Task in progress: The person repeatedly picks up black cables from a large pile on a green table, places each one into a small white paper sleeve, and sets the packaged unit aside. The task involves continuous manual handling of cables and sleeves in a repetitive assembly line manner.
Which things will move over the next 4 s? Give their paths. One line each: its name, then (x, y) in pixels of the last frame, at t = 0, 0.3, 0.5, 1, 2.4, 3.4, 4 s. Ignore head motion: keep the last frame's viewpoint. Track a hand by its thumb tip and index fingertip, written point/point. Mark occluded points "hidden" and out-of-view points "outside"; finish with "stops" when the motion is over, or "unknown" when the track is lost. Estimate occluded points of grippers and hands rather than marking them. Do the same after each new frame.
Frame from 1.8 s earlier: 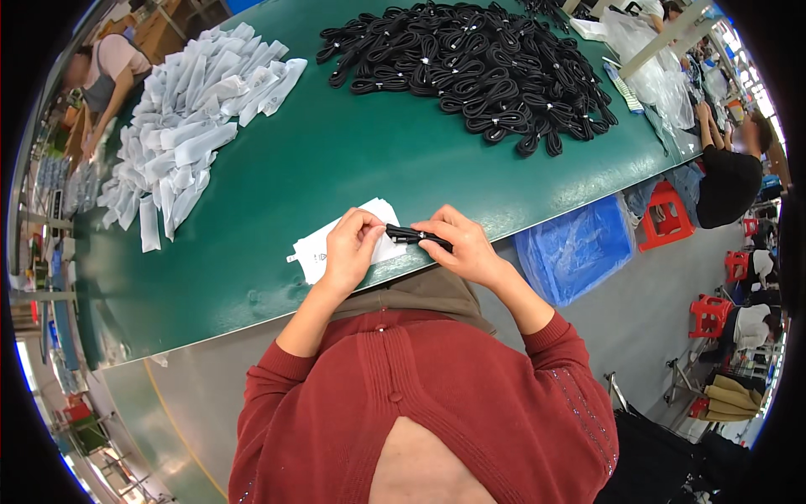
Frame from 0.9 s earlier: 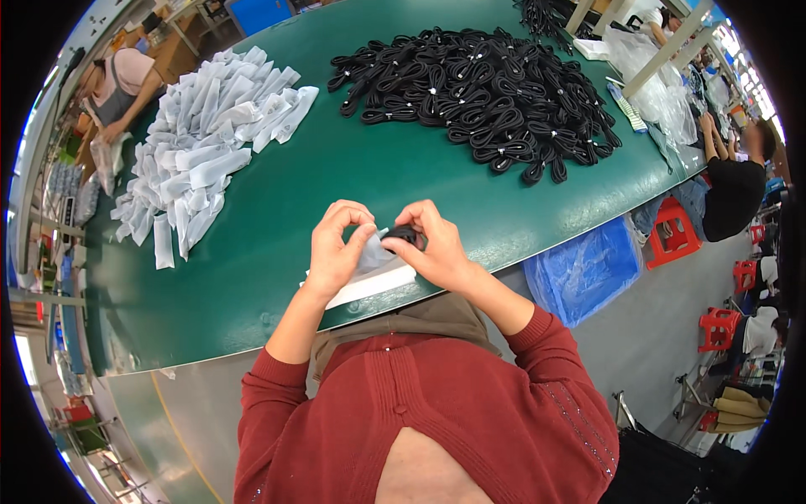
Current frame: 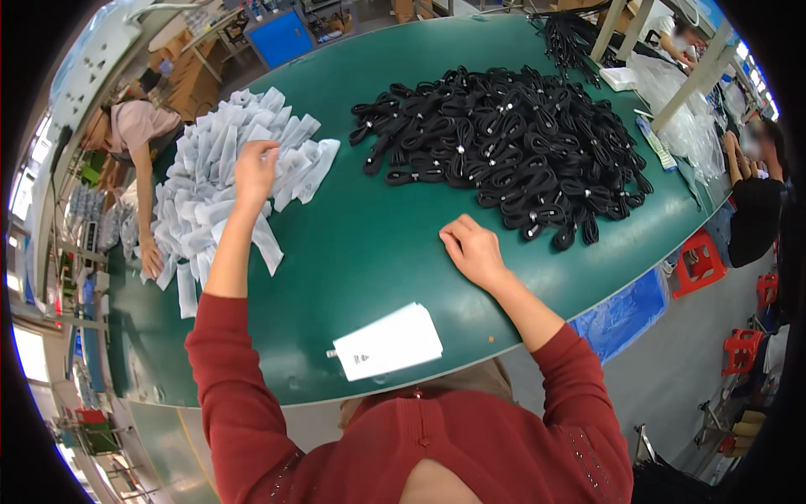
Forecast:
pile of black coiled cables: (510, 145) (510, 145) (510, 145) (510, 145) (529, 147) (532, 162) (516, 187)
left hand: (273, 151)/(272, 144) (300, 150)/(312, 141) (300, 152)/(308, 148) (249, 157)/(248, 154) (399, 108)/(400, 97) (402, 185)/(398, 170) (351, 316)/(345, 299)
right hand: (446, 235)/(448, 235) (448, 241)/(450, 242) (446, 244)/(447, 244) (436, 238)/(438, 235) (474, 210)/(490, 179) (479, 235)/(497, 216) (568, 244)/(576, 240)

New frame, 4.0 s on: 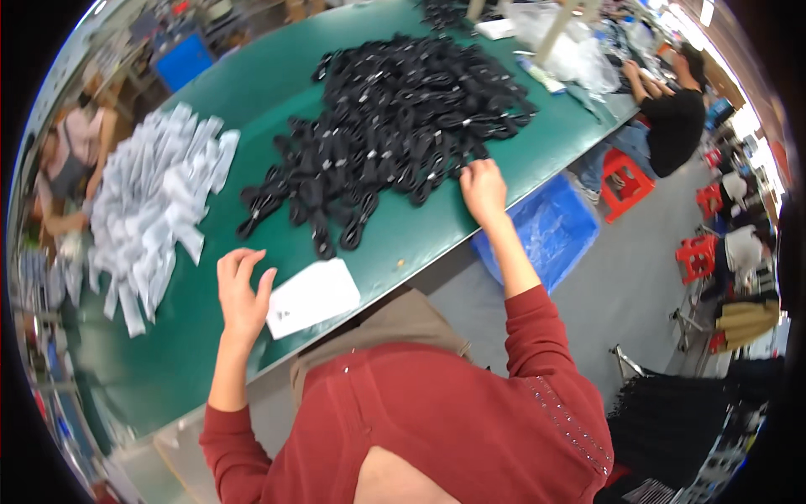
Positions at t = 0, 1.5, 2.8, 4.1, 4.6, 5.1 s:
white sleeve: (312, 299) (305, 300) (237, 247) (189, 258) stops
black coiled cable: (359, 220) (359, 220) (357, 228) (370, 285) (345, 290) hidden
white sleeve: hidden hidden (310, 296) (305, 300) (320, 295) (205, 237)
left hand: (270, 273)/(260, 255) (337, 284)/(332, 282) (189, 249)/(197, 233) (339, 288)/(335, 286) (329, 284)/(322, 282) (163, 227)/(161, 219)
right hand: (464, 171)/(472, 167) (380, 290)/(367, 275) (364, 215)/(360, 204) (383, 289)/(369, 274) (340, 284)/(337, 272) (337, 209)/(336, 192)

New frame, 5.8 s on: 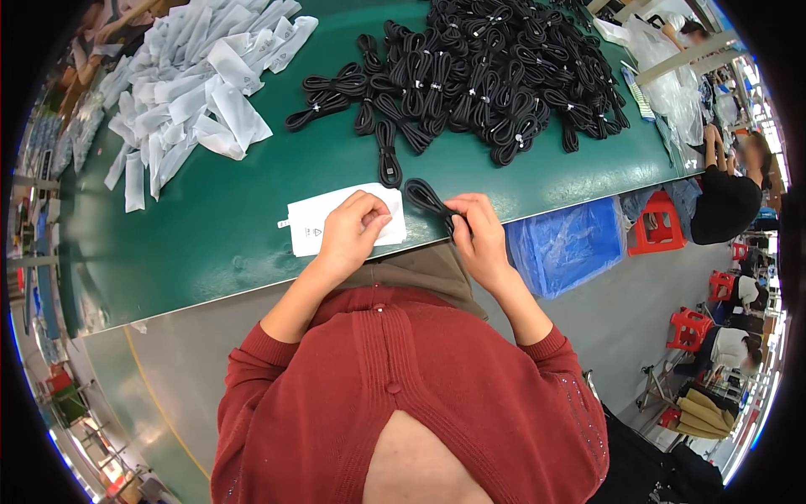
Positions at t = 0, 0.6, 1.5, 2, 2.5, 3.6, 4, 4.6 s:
black coiled cable: (432, 205) (418, 235) (420, 213) (400, 228) (390, 227) (376, 207) hidden hidden
white sleeve: (340, 219) (349, 227) (332, 218) (332, 216) (328, 216) (346, 215) (283, 141) (234, 126)
black coiled cable: (388, 155) (388, 155) (388, 155) (388, 155) (388, 155) (388, 155) (388, 155) (422, 173)
left hand: (384, 219)/(381, 216) (387, 226)/(383, 222) (366, 215)/(362, 213) (369, 218)/(365, 215) (356, 219)/(355, 215) (350, 194)/(346, 196) (231, 107)/(240, 94) (392, 225)/(386, 220)
right hand: (455, 217)/(451, 202) (446, 240)/(430, 226) (428, 226)/(423, 199) (418, 239)/(403, 217) (411, 243)/(390, 220) (361, 216)/(371, 184) (376, 164)/(386, 134) (423, 187)/(429, 167)

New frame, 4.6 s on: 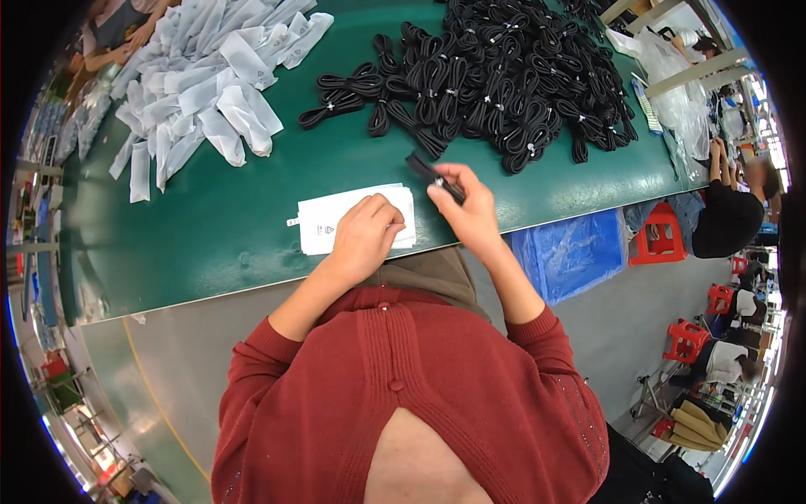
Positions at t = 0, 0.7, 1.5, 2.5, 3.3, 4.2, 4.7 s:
black coiled cable: (436, 179) (437, 235) hidden hidden hidden hidden hidden
white sleeve: (350, 220) (354, 223) (253, 108) (279, 93) stops
black coiled cable: (417, 130) (417, 130) (414, 136) (436, 242) (351, 185) hidden hidden
white sleeve: hidden hidden (357, 219) (356, 225) (342, 215) (212, 91) (212, 91)
black coiled cable: (380, 115) (380, 115) (380, 115) (380, 115) (380, 115) (429, 175) (445, 220)
left hand: (400, 227)/(395, 222) (395, 225)/(391, 221) (279, 138)/(278, 121) (398, 228)/(395, 224) (323, 175)/(328, 175) (277, 127)/(279, 114) (399, 225)/(396, 220)
right hand: (433, 191)/(439, 171) (435, 233)/(428, 224) (419, 159)/(431, 141) (446, 248)/(443, 232) (381, 182)/(387, 159) (432, 186)/(439, 165) (446, 232)/(451, 211)

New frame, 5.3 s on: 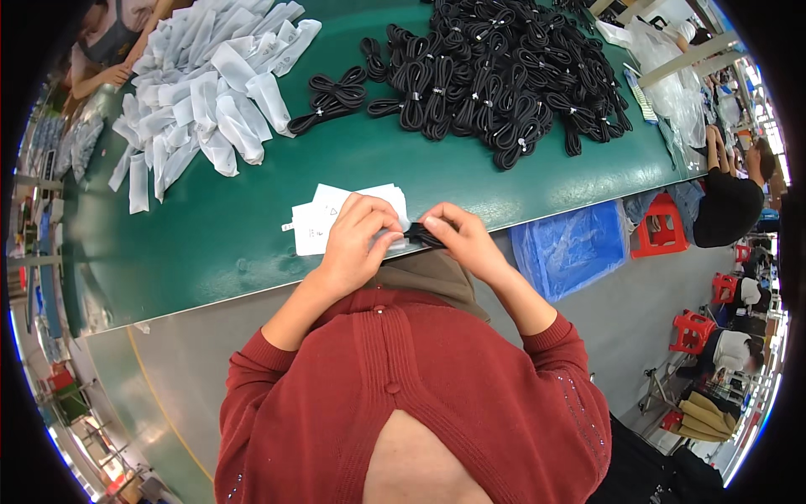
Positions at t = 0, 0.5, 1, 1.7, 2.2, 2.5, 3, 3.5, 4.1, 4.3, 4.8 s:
black coiled cable: (426, 234) (381, 201) hidden hidden hidden hidden hidden hidden hidden hidden hidden
white sleeve: (356, 219) (356, 221) (242, 139) (235, 134) stops
black coiled cable: (338, 91) (338, 91) (334, 93) (439, 193) (433, 236) (422, 232) hidden hidden hidden hidden hidden
white sleeve: hidden hidden (349, 222) (344, 221) (348, 225) (351, 209) (249, 130) (234, 170) stops
black coiled cable: (319, 115) (319, 115) (319, 115) (319, 115) (319, 115) (319, 115) (319, 115) (391, 139) (440, 223) (440, 221) (429, 241)
left hand: (392, 234)/(392, 229) (357, 200)/(354, 200) (196, 124)/(189, 116) (393, 227)/(388, 225) (395, 231)/(390, 227) (390, 227)/(384, 224) (199, 133)/(202, 125) (400, 233)/(396, 220) (399, 226)/(394, 222) (392, 224)/(389, 222) (393, 229)/(390, 225)
right hand: (428, 230)/(419, 223) (379, 210)/(390, 185) (342, 110)/(349, 80) (465, 203)/(459, 193) (454, 234)/(445, 234) (420, 241)/(412, 219) (338, 127)/(330, 105) (397, 156)/(398, 148) (453, 240)/(452, 216) (451, 240)/(451, 211) (439, 249)/(434, 226)

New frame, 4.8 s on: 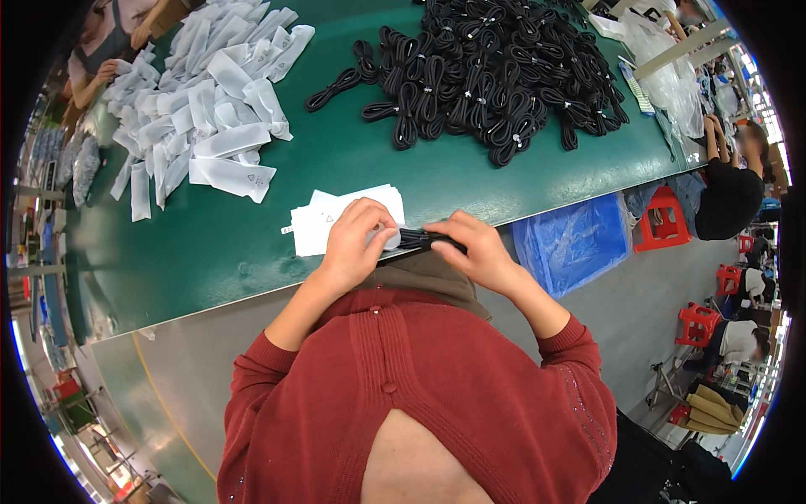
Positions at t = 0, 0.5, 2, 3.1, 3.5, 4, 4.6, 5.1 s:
black coiled cable: (426, 239) (405, 230) hidden hidden hidden hidden hidden hidden
white sleeve: (351, 222) (361, 228) (280, 115) stops
black coiled cable: (405, 116) (405, 116) (434, 228) (406, 227) (396, 217) hidden hidden hidden
white sleeve: hidden hidden (344, 223) (354, 216) (368, 227) (262, 130) (267, 135) (267, 135)
black coiled cable: hidden hidden (390, 113) (390, 113) (390, 113) (388, 119) (381, 122) (435, 213)
left hand: (390, 229)/(387, 225) (385, 220)/(379, 215) (383, 217)/(380, 216) (379, 212)/(371, 208) (381, 212)/(373, 208) (261, 151)/(254, 134) (389, 225)/(384, 222) (384, 220)/(380, 218)
right hand: (437, 247)/(431, 225) (409, 237)/(407, 212) (455, 243)/(448, 227) (422, 234)/(413, 220) (395, 232)/(403, 215) (401, 122)/(397, 107) (402, 127)/(398, 123) (454, 218)/(455, 214)

